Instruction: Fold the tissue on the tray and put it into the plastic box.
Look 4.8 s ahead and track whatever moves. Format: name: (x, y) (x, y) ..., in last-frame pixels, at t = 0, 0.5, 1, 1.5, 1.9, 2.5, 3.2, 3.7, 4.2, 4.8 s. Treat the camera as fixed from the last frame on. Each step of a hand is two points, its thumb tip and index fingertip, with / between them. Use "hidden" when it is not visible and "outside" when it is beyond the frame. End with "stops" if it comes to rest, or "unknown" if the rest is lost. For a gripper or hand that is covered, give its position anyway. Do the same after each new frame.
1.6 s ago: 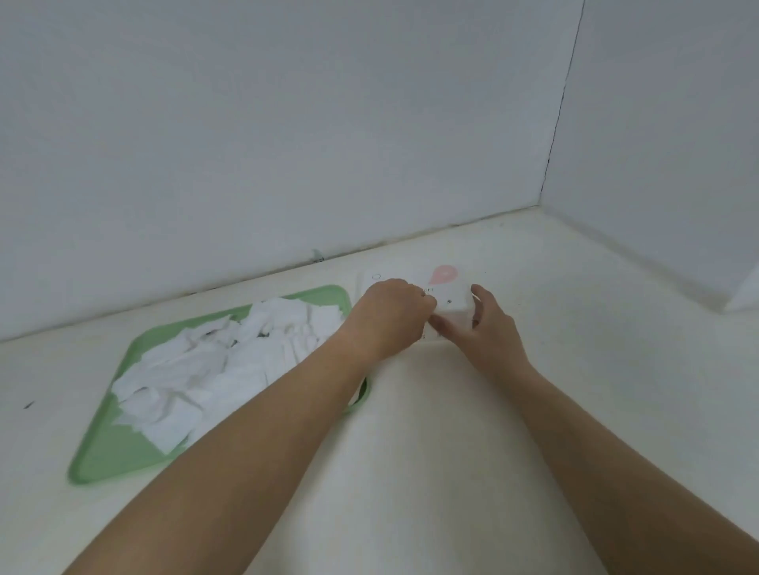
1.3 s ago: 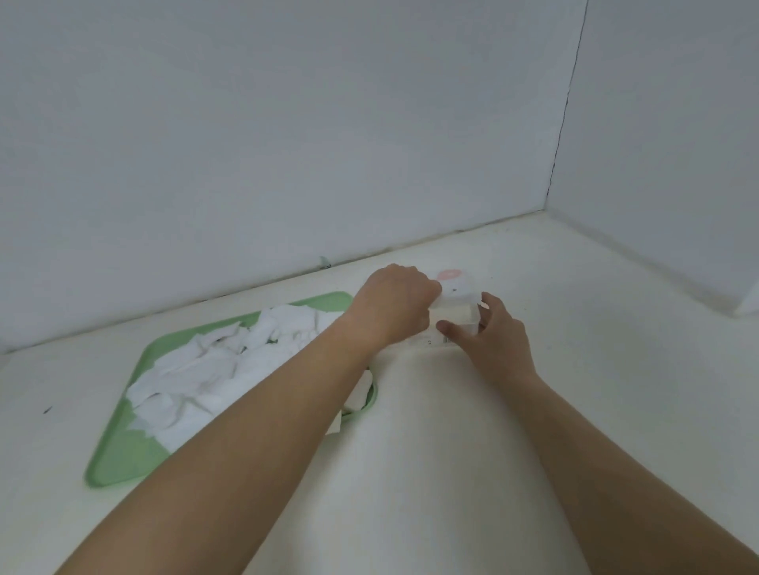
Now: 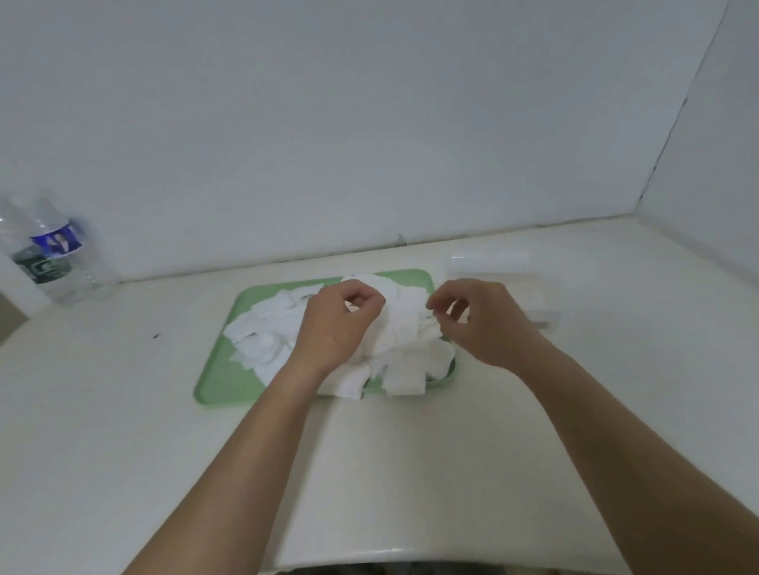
small stack of white tissue squares: hidden (376, 324) (397, 287) (324, 304) (323, 305) (334, 310) (358, 315) (308, 299) (312, 302) (355, 309)
left hand: (379, 299)/(384, 306) (323, 300)/(325, 311) (340, 306)/(339, 300) (329, 295)/(328, 296) (327, 298)/(325, 301) (334, 302)/(334, 302) (338, 305)/(357, 306) (306, 293)/(306, 291) (310, 296)/(311, 297) (350, 310)/(347, 306)
right hand: (442, 314)/(428, 311) (375, 329)/(408, 336) (400, 297)/(407, 304) (383, 306)/(379, 315) (366, 332)/(387, 336) (394, 291)/(397, 299) (363, 321)/(365, 309) (404, 298)/(400, 296) (376, 325)/(388, 333) (387, 296)/(385, 280)

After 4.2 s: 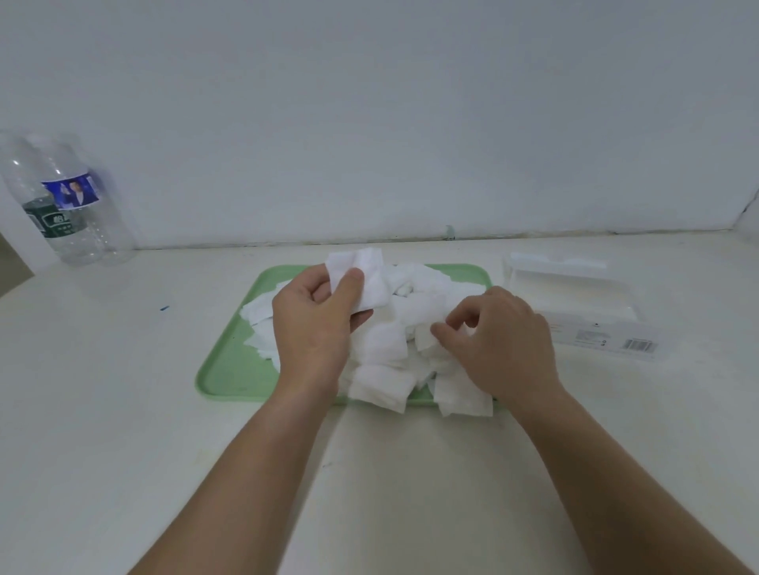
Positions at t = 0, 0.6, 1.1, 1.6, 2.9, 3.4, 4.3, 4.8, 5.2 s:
small stack of white tissue squares: (358, 279) (411, 294) (411, 297) (322, 254) (314, 272) (408, 278) (421, 288) (574, 253) (582, 272)
left hand: (356, 271)/(359, 271) (404, 295)/(399, 290) (395, 288)/(406, 289) (319, 255)/(313, 243) (311, 269)/(312, 257) (394, 277)/(388, 267) (415, 293)/(417, 275) (508, 279)/(509, 265) (549, 316)/(549, 320)
right hand: (431, 320)/(446, 331) (458, 280)/(453, 261) (419, 306)/(430, 309) (452, 301)/(446, 299) (433, 261)/(422, 257) (437, 289)/(432, 276) (424, 286)/(461, 242) (583, 257)/(583, 240) (586, 264)/(585, 250)

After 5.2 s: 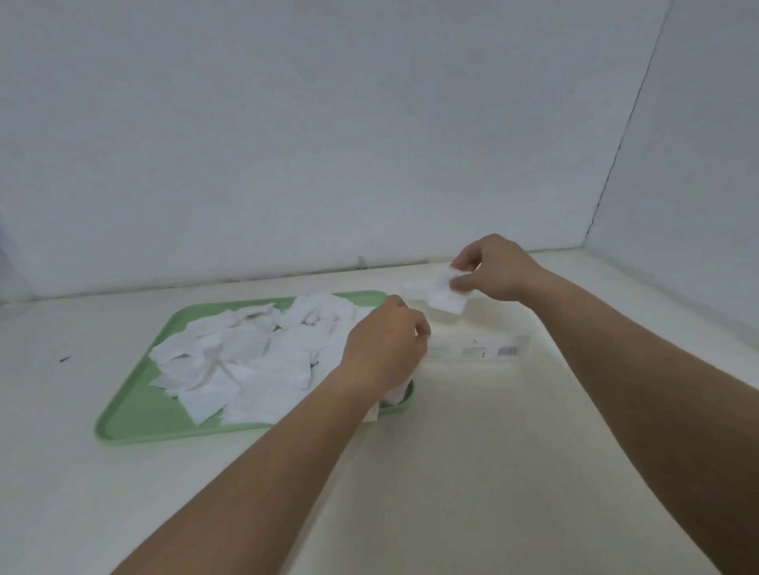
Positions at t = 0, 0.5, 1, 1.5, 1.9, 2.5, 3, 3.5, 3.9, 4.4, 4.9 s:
small stack of white tissue squares: (447, 290) (432, 325) stops
small stack of white tissue squares: hidden hidden hidden (354, 403) (346, 406) (302, 319) (225, 310) (228, 320) (240, 324) (287, 341) (295, 337)
left hand: (424, 329)/(427, 332) (436, 353)/(440, 353) (422, 350)/(427, 339) (313, 319)/(319, 319) (301, 323)/(308, 323) (298, 311)/(315, 314) (219, 310)/(226, 305) (226, 315)/(230, 311) (238, 320)/(235, 315) (277, 332)/(275, 321) (266, 317)/(292, 327)
right hand: (451, 284)/(451, 273) (433, 320)/(430, 312) (437, 317)/(430, 301) (359, 365)/(360, 365) (347, 390)/(376, 376) (314, 314)/(324, 309) (305, 347)/(310, 350) (288, 363)/(296, 339) (316, 334)/(315, 301) (300, 328)/(315, 300) (305, 322)/(324, 308)

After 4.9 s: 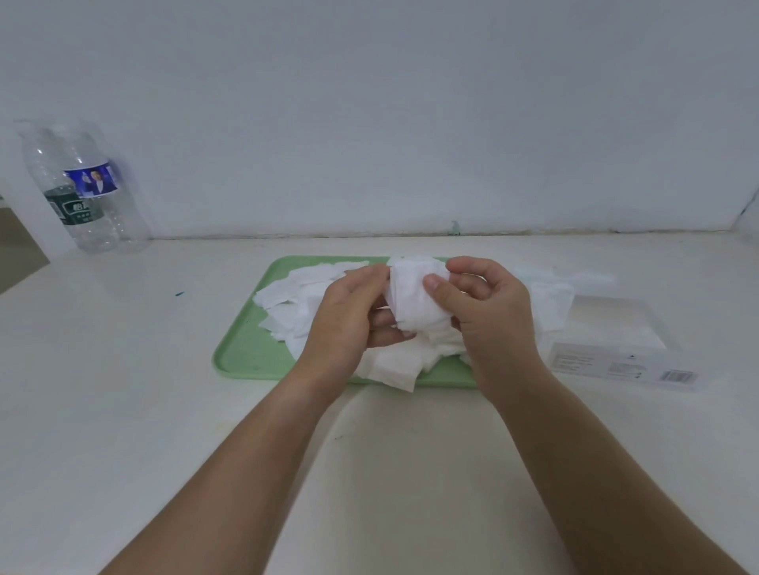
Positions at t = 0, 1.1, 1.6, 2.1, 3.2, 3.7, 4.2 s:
small stack of white tissue squares: (417, 293) (278, 267) (314, 280) (348, 293) (260, 270) (323, 277) (336, 285)
left hand: (386, 269)/(411, 282) (277, 267)/(275, 254) (314, 280)/(312, 261) (330, 284)/(343, 270) (256, 268)/(258, 262) (320, 275)/(312, 264) (321, 277)/(331, 267)
right hand: (428, 279)/(447, 266) (351, 282)/(353, 285) (376, 255)/(382, 245) (348, 283)/(369, 270) (329, 270)/(327, 272) (343, 270)/(342, 266) (343, 278)/(351, 277)

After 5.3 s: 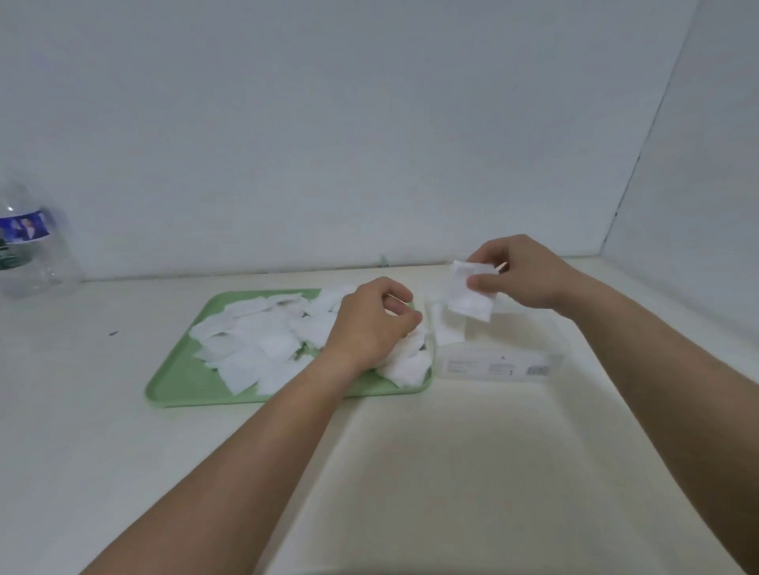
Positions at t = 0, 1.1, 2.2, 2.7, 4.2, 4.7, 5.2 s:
small stack of white tissue squares: (471, 289) (454, 325) hidden hidden hidden hidden hidden
small stack of white tissue squares: hidden hidden (379, 319) (353, 300) (356, 324) (357, 321) (345, 308)
left hand: (417, 312)/(411, 299) (429, 311)/(423, 310) (348, 307)/(352, 304) (350, 302)/(348, 298) (346, 319)/(362, 317) (346, 315)/(361, 317) (330, 301)/(331, 301)
right hand: (469, 283)/(469, 275) (458, 319)/(461, 305) (398, 298)/(391, 299) (367, 282)/(377, 270) (360, 313)/(363, 293) (369, 294)/(375, 291) (369, 312)/(371, 294)

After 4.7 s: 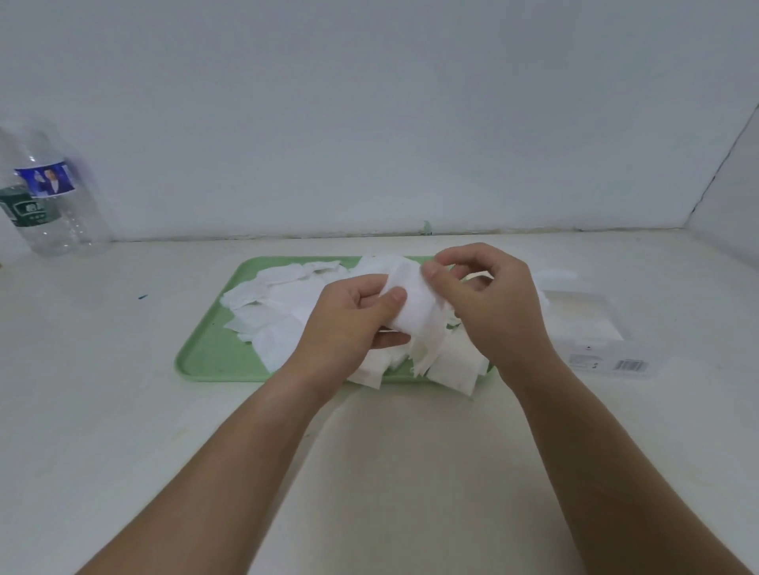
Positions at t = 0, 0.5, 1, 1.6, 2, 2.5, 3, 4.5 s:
small stack of white tissue squares: (413, 296) (398, 280) (403, 279) (400, 286) (372, 281) (349, 270) (353, 288) (369, 287)
left hand: (400, 289)/(416, 292) (380, 271)/(381, 271) (380, 275)/(396, 264) (401, 284)/(408, 273) (370, 284)/(379, 270) (348, 272)/(356, 261) (348, 292)/(357, 278) (360, 288)/(348, 263)
right hand: (430, 265)/(436, 261) (428, 286)/(431, 264) (429, 287)/(417, 269) (426, 286)/(430, 278) (465, 309)/(442, 293) (442, 300)/(429, 316) (377, 336)/(391, 301) (442, 287)/(444, 261)

